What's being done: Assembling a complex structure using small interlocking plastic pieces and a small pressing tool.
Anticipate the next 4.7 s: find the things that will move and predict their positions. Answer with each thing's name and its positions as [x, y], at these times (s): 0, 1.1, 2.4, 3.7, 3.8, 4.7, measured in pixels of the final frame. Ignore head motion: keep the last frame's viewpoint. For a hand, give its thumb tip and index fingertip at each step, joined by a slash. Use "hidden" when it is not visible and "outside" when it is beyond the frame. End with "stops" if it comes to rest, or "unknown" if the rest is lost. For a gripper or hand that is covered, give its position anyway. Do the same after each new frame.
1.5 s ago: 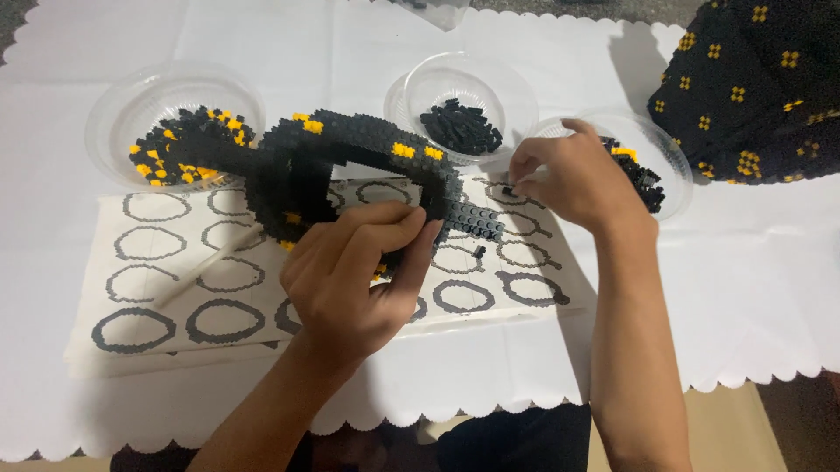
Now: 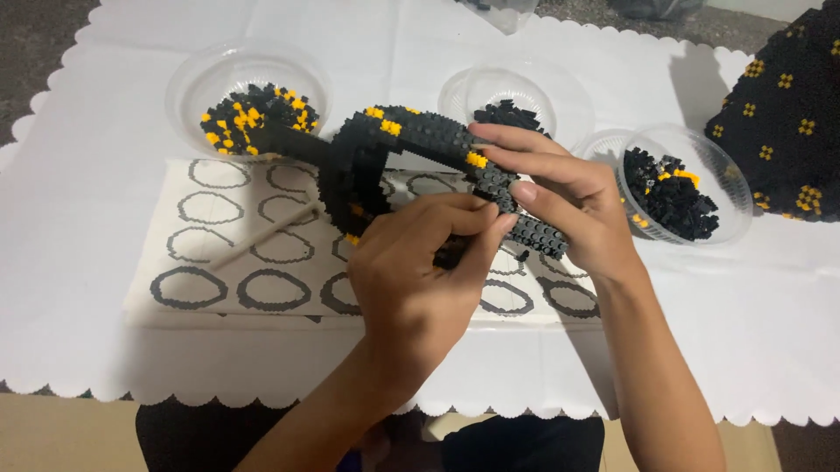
right hand: [514, 187]/[486, 158] [514, 192]/[489, 164] [820, 83]/[762, 64] [541, 176]/[543, 167] [518, 189]/[523, 177] [515, 199]/[530, 181]

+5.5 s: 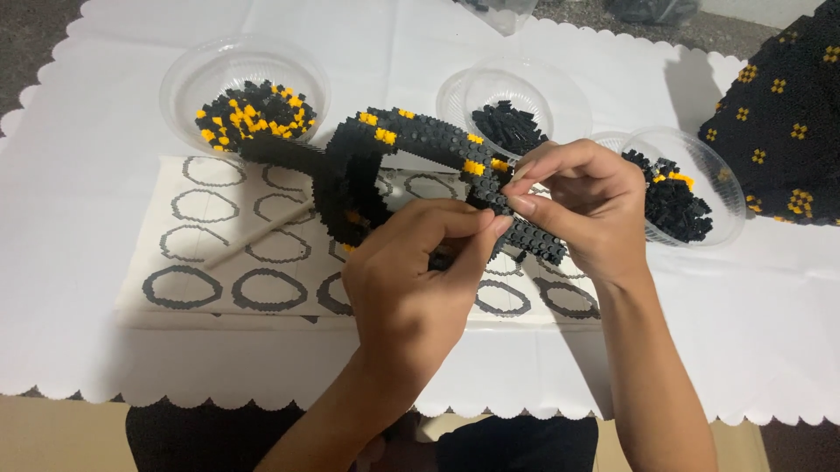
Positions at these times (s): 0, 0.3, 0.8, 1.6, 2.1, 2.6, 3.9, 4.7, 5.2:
black and yellow hollow brick model: [409, 186] [410, 184] [416, 183] [431, 174] [435, 166] [439, 157] [439, 184] [446, 187] [446, 187]
small white plastic mallet: [260, 235] [260, 235] [260, 235] [260, 235] [260, 235] [260, 235] [279, 236] [502, 104] [520, 115]
left hand: [496, 215]/[484, 227] [499, 215]/[489, 230] [503, 208]/[489, 228] [516, 176]/[516, 180] [511, 157]/[528, 129] [510, 198]/[498, 123] [269, 250]/[266, 232] [461, 91]/[467, 67] [484, 91]/[501, 98]
right hand: [517, 199]/[534, 180] [515, 201]/[532, 182] [517, 194]/[534, 178] [534, 164]/[537, 154] [542, 149]/[538, 121] [541, 144]/[534, 118] [538, 145]/[534, 121] [542, 157]/[549, 97] [562, 155]/[550, 103]

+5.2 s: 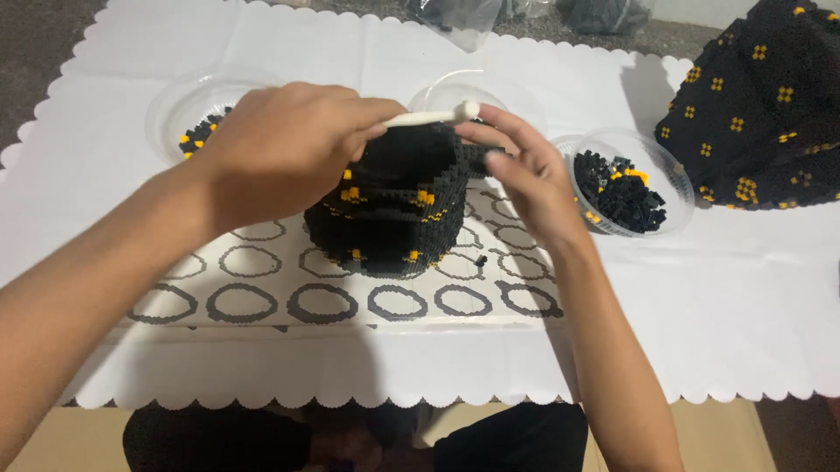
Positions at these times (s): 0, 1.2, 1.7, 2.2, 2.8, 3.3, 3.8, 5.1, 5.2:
small white plastic mallet: [413, 118] [417, 116] [374, 52] [225, 238] hidden hidden hidden hidden hidden
left hand: [381, 99]/[418, 106] [373, 111]/[405, 99] [323, 82]/[351, 66] [197, 251]/[206, 232] [354, 208]/[294, 180] [371, 234]/[347, 124] [367, 244]/[345, 148] [364, 240]/[343, 137] [364, 242]/[343, 137]
right hand: [486, 154]/[477, 108] [734, 87]/[690, 69] [726, 85]/[681, 73] [702, 86]/[656, 69] [631, 97]/[581, 101] [585, 136]/[546, 151] [586, 151]/[541, 176] [681, 83]/[641, 86] [678, 85]/[638, 87]

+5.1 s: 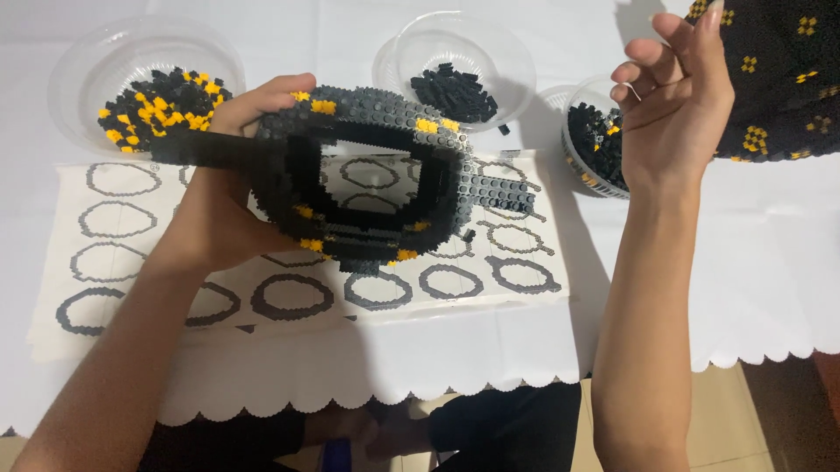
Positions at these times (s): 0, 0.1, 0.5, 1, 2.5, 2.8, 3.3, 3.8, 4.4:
black and yellow hollow brick model: [360, 177] [359, 179] [358, 175] [337, 181] [347, 170] [362, 156] [368, 145] [367, 151] [378, 166]
small white plastic mallet: hidden hidden hidden hidden [137, 270] [137, 270] [200, 254] [54, 149] [431, 83]
left hand: [334, 235]/[291, 107] [333, 238]/[291, 107] [329, 236]/[290, 99] [212, 185]/[154, 124] [449, 181]/[434, 180] [392, 173]/[368, 176] [228, 251]/[207, 223] [45, 187]/[68, 163] [382, 80]/[404, 76]
right hand: [716, 16]/[659, 24] [712, 18]/[656, 25] [678, 31]/[627, 23] [434, 233]/[405, 114] [448, 223]/[505, 125] [450, 219]/[510, 99] [470, 149]/[496, 42] [467, 125]/[482, 49] [464, 155]/[479, 69]

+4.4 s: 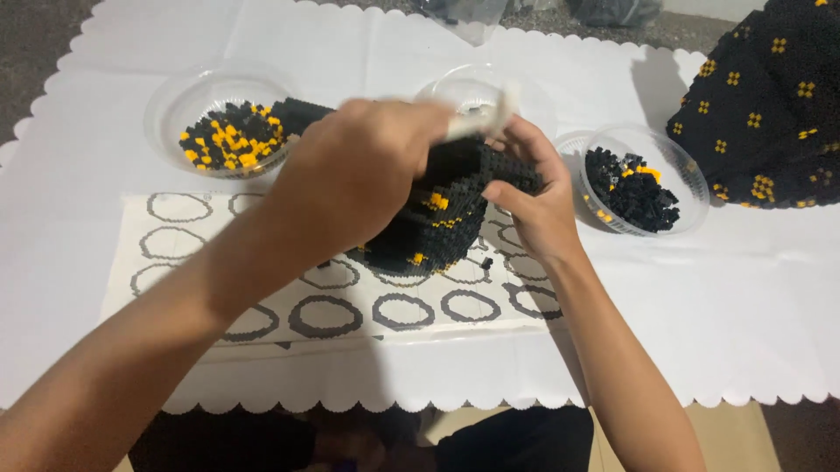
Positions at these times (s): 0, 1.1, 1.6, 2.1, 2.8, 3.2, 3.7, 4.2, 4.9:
black and yellow hollow brick model: [409, 190] [411, 184] [395, 230] [406, 206] [412, 215] [404, 209] stops
small white plastic mallet: [459, 126] [266, 238] [256, 244] [245, 251] stops
left hand: [419, 120]/[438, 118] [259, 254]/[261, 235] [334, 285]/[298, 170] [389, 248]/[353, 137] [400, 261]/[357, 151] [388, 252]/[345, 146] [389, 253]/[349, 147] [385, 251]/[347, 145] [361, 251]/[327, 128]
right hand: [484, 185]/[500, 114] [438, 239]/[473, 130] [441, 279]/[452, 153] [515, 239]/[504, 120] [633, 103]/[624, 83] [702, 95]/[682, 86] [620, 183]/[622, 159] [623, 177]/[621, 162] [616, 176]/[613, 159]

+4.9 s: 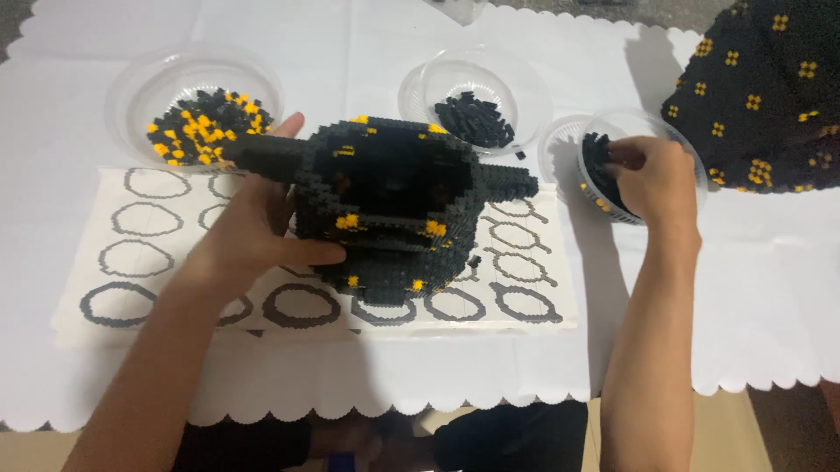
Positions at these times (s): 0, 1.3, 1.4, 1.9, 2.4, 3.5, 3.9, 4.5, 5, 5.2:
black and yellow hollow brick model: [387, 207] [390, 210] [390, 210] [390, 210] [390, 210] [390, 210] [390, 210] [382, 210] [367, 216] [369, 216]
left hand: [338, 252]/[299, 118] [165, 118]/[199, 101] [175, 110]/[207, 107] [153, 40]/[168, 47] [387, 192]/[387, 199] [381, 209]/[381, 207] [389, 222]/[386, 216] [387, 266]/[375, 250] [459, 245]/[441, 234] [456, 240]/[454, 226]
right hand: [614, 167]/[610, 149] [619, 176]/[612, 161] [619, 172]/[611, 158] [578, 114]/[543, 102] [624, 88]/[577, 87] [688, 79]/[614, 78] [497, 265]/[469, 120] [445, 279]/[473, 121] [439, 306]/[455, 151] [440, 306]/[451, 154]

